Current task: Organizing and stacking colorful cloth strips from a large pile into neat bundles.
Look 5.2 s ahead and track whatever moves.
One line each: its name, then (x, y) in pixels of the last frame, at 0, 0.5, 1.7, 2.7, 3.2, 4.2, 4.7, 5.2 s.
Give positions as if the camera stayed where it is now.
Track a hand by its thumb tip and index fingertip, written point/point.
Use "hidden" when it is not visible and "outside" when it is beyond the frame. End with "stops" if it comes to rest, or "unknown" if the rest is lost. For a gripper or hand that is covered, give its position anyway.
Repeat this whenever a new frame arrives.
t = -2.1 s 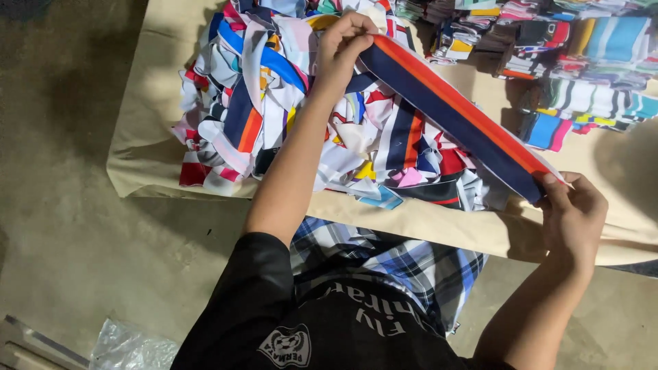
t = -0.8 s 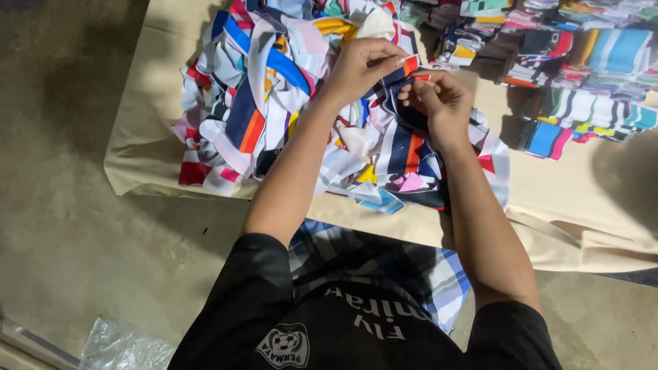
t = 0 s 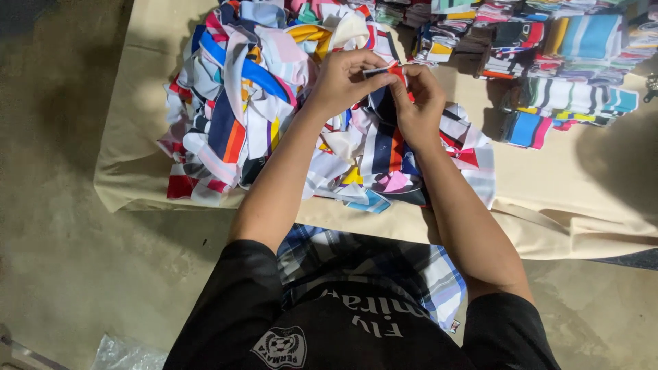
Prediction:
navy and orange striped cloth strip: (387, 95) (387, 74) (397, 81) (432, 88) (409, 99) (414, 109) stops
left hand: (388, 82)/(387, 70) (372, 29)/(373, 26) (363, 63)/(369, 40) (381, 73)/(385, 67) (396, 91)/(398, 83) (410, 115)/(405, 107) (408, 117)/(423, 100) (403, 114)/(428, 80)
right hand: (391, 80)/(396, 73) (399, 111)/(394, 100) (429, 109)/(432, 92) (485, 78)/(482, 77) (419, 98)/(424, 84) (426, 117)/(418, 99) (437, 104)/(430, 98) (438, 113)/(434, 102)

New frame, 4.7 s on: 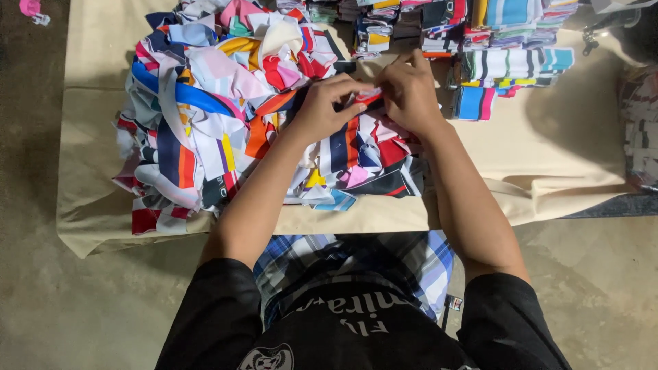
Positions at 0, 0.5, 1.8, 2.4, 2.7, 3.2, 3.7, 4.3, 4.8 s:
navy and orange striped cloth strip: (370, 99) (370, 96) (362, 89) (367, 86) (367, 86) (364, 89) (366, 87) (368, 86) (374, 79)
left hand: (362, 107)/(373, 88) (358, 105)/(372, 68) (355, 76)/(355, 98) (358, 94)/(362, 82) (357, 96)/(345, 61) (362, 78)/(360, 86) (366, 81)/(354, 102) (359, 70)/(349, 104) (367, 86)/(369, 91)
right hand: (388, 90)/(380, 85) (392, 98)/(386, 88) (370, 98)/(366, 86) (375, 93)/(372, 81) (374, 93)/(372, 81) (368, 87)/(366, 88) (373, 82)/(364, 85) (375, 76)/(365, 80) (381, 69)/(375, 77)

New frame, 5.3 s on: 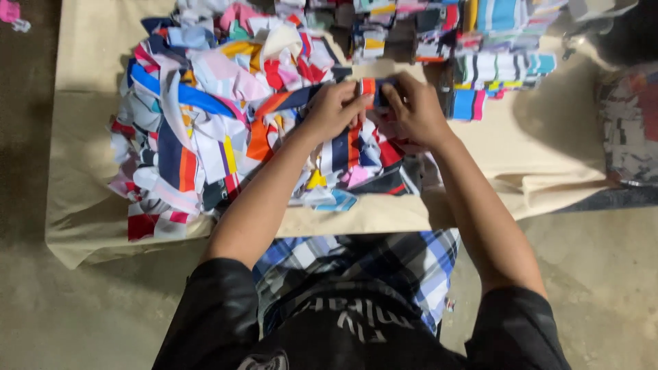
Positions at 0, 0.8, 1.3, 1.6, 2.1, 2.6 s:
navy and orange striped cloth strip: (376, 92) (493, 99) (468, 106) stops
left hand: (373, 97)/(364, 113) (366, 106)/(367, 110) (369, 103)/(366, 107) (369, 106)/(366, 109) (368, 107)/(364, 109) (390, 112)/(388, 108)
right hand: (383, 86)/(385, 89) (512, 94)/(500, 94) (486, 104)/(482, 96) (490, 100)/(503, 95) (430, 128)/(459, 90) (447, 127)/(461, 90)

